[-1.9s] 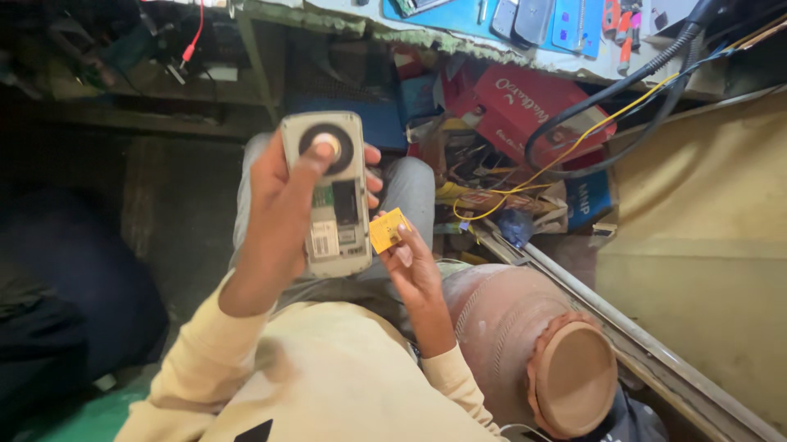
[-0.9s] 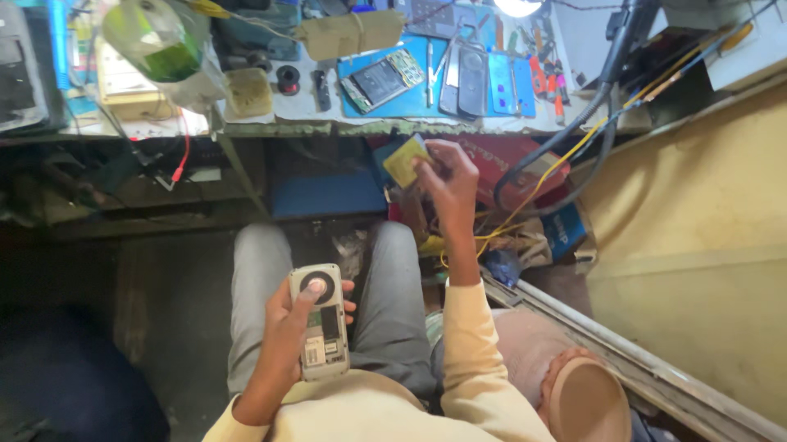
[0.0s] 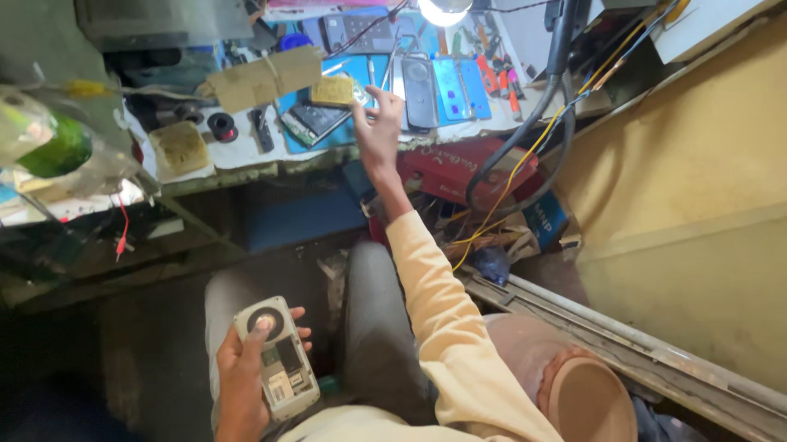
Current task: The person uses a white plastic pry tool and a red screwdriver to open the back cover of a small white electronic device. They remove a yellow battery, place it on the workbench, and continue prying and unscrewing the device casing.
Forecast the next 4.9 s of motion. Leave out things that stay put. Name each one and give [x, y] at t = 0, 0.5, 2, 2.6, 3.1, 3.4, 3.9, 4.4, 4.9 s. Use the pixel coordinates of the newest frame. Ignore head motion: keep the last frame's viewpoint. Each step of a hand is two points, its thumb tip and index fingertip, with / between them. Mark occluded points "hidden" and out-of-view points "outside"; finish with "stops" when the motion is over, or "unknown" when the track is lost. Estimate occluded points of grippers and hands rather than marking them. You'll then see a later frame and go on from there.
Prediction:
white mobile phone with round speaker: [277, 359] [277, 341] [268, 337] [264, 339] [255, 332] [246, 331] [268, 327] [264, 359] [251, 370]
red screwdriver with black grip pads: [487, 74] [487, 74] [487, 74] [487, 74] [487, 74] [521, 88] [489, 153] [508, 225] [533, 309]
slim red screwdriver: [513, 99] hidden [504, 131] [503, 83] [507, 90] [509, 94] [513, 102] stops
left hand: [265, 319]/[279, 309] [267, 306]/[278, 295] [259, 301]/[266, 292] [252, 310]/[260, 300] [243, 308]/[245, 297] [239, 304]/[241, 294] [257, 296]/[262, 287] [251, 324]/[257, 311] [235, 337]/[241, 319]
right hand: [359, 91]/[369, 76] [504, 84]/[509, 76] [531, 165]/[527, 154] [499, 95]/[509, 78] [487, 75]/[500, 69] [510, 111]/[526, 100] [482, 167]/[500, 142] [501, 227]/[529, 191] [526, 291]/[561, 238]

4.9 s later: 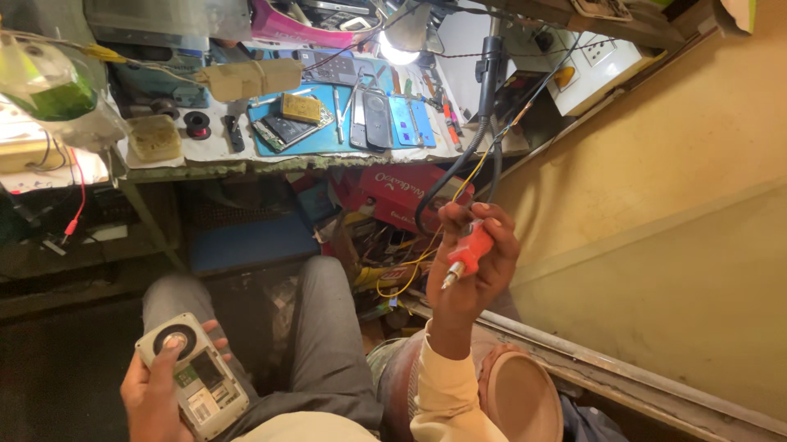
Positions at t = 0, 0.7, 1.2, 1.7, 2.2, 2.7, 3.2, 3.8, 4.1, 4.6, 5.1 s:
white mobile phone with round speaker: [193, 377] [264, 336] [268, 341] [284, 349] [293, 351] [296, 348] [310, 322] [316, 320] [312, 326] [296, 341] [291, 353]
red screwdriver with black grip pads: [469, 252] [447, 343] [447, 356] [487, 354] [475, 358] [452, 368] [445, 339] [455, 312] [464, 304] [423, 319] [474, 345]
left hand: [179, 339]/[186, 324] [180, 312]/[273, 226] [170, 307]/[294, 229] [220, 352]/[319, 257] [252, 365]/[331, 264] [274, 386]/[336, 265] [342, 400]/[332, 257] [351, 378]/[341, 255] [328, 369]/[342, 256] [272, 344]/[329, 274] [244, 358]/[332, 261]
right hand: [465, 262]/[490, 221] [473, 361]/[558, 335] [478, 386]/[556, 360] [512, 383]/[511, 347] [497, 390]/[507, 350] [490, 389]/[497, 354] [468, 384]/[555, 364] [474, 318]/[565, 318] [491, 321]/[560, 308] [462, 348]/[535, 323] [502, 376]/[591, 346]

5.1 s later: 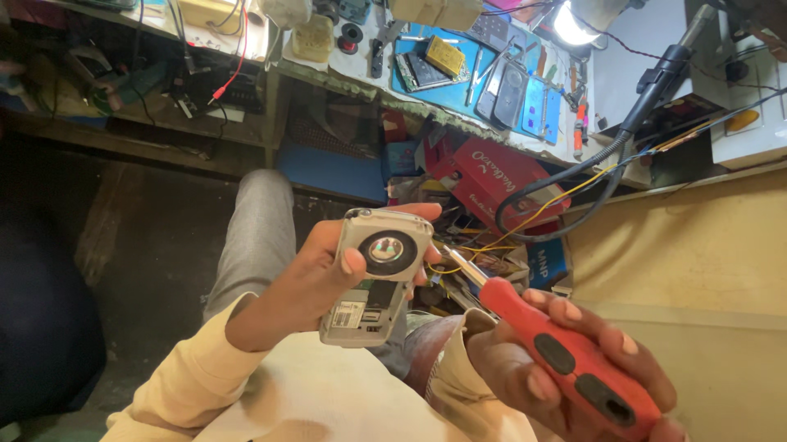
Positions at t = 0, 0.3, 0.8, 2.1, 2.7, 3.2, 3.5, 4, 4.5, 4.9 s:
white mobile phone with round speaker: [374, 277] [377, 275] [374, 249] [384, 230] [376, 216] [364, 207] [366, 211] [370, 212] [366, 212] [361, 209]
red screwdriver with black grip pads: [556, 347] [555, 337] [510, 341] [447, 341] [461, 300] [458, 273] [462, 275] [464, 277] [456, 270] [455, 265]
left hand: [349, 262]/[430, 213] [351, 259]/[430, 208] [325, 172]/[404, 146] [334, 144]/[423, 128] [327, 157]/[388, 121] [321, 163]/[370, 124] [324, 165]/[373, 124] [354, 162]/[385, 125] [355, 165]/[375, 128] [350, 163]/[367, 126]
right hand: [568, 389]/[674, 405] [570, 375]/[684, 410] [514, 361]/[590, 368] [538, 371]/[486, 321] [463, 327]/[542, 313] [462, 292]/[532, 267] [469, 304]/[545, 269] [483, 310]/[535, 262] [478, 292]/[527, 248] [477, 280]/[525, 238]

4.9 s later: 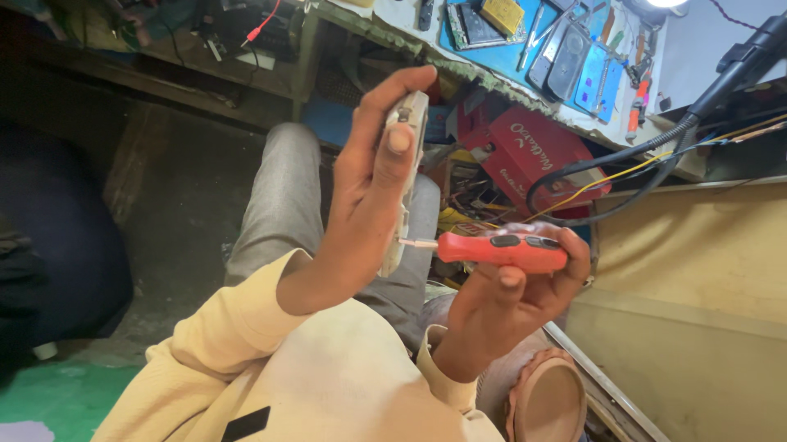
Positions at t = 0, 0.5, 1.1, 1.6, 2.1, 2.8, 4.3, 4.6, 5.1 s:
white mobile phone with round speaker: [403, 183] [382, 181] [390, 174] [391, 168] [387, 168] [392, 177] [416, 187] [409, 194] [380, 206]
red screwdriver with black grip pads: [492, 250] [475, 243] [483, 233] [485, 235] [484, 239] [481, 233] [475, 206] [462, 220] [419, 251]
left hand: [399, 132]/[418, 89] [368, 128]/[392, 82] [375, 129]/[394, 74] [367, 127]/[394, 70] [364, 127]/[390, 78] [383, 131]/[399, 76] [396, 122]/[427, 113] [384, 126]/[423, 118] [345, 131]/[394, 122]
right hand: [516, 269]/[572, 229] [500, 261]/[552, 222] [510, 262]/[558, 226] [525, 267]/[567, 234] [528, 265]/[564, 235] [526, 258]/[549, 233] [496, 212]/[530, 190] [482, 233]/[515, 217] [427, 279]/[468, 252]

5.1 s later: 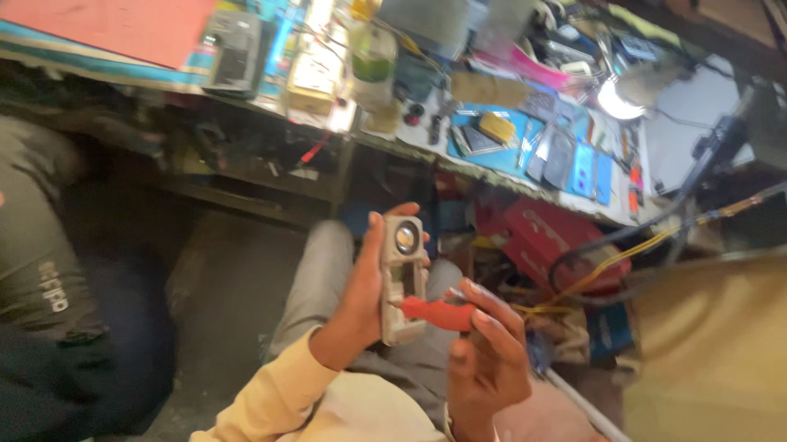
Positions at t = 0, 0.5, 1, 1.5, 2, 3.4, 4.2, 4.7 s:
white mobile phone with round speaker: [403, 280] [416, 291] [411, 272] [413, 262] [416, 266] [384, 352] [381, 244] [405, 244]
red screwdriver with black grip pads: [437, 313] [425, 332] [441, 316] [509, 346] [435, 319] [445, 380] [485, 377] [475, 407]
left hand: [372, 217]/[413, 209] [391, 219]/[441, 220] [376, 204]/[427, 197] [374, 191]/[433, 182] [412, 221]/[437, 199] [360, 289]/[402, 286] [335, 202]/[396, 205] [349, 201]/[416, 178]
right hand: [445, 339]/[480, 312] [399, 350]/[449, 336] [439, 340]/[492, 324] [529, 377]/[596, 364] [408, 312]/[423, 309] [452, 373]/[449, 333] [465, 377]/[549, 368] outside/[511, 401]

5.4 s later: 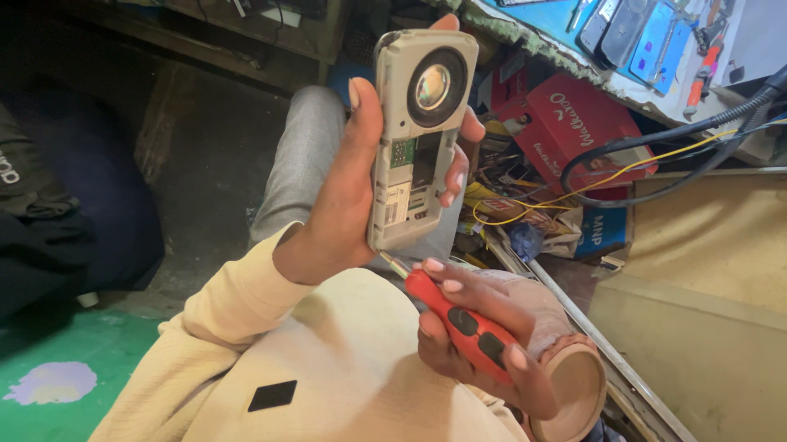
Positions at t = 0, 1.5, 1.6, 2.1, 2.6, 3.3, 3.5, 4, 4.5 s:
red screwdriver with black grip pads: [457, 322] [457, 304] [465, 300] [462, 311] [470, 310] [477, 306] [469, 310] [478, 300] [483, 302]
left hand: [350, 77]/[437, 43] [357, 83]/[439, 55] [357, 79]/[443, 65] [356, 77]/[450, 91] [358, 80]/[453, 106] [367, 80]/[458, 105] [366, 82]/[457, 104] [371, 83]/[457, 105] [372, 71]/[454, 101]
right hand: [429, 288]/[450, 325] [459, 333]/[536, 324] [459, 331]/[531, 319] [523, 377]/[563, 322] [522, 357]/[553, 313] [499, 368]/[558, 356] [501, 369]/[566, 361] [509, 339]/[576, 317] [526, 365]/[581, 340]

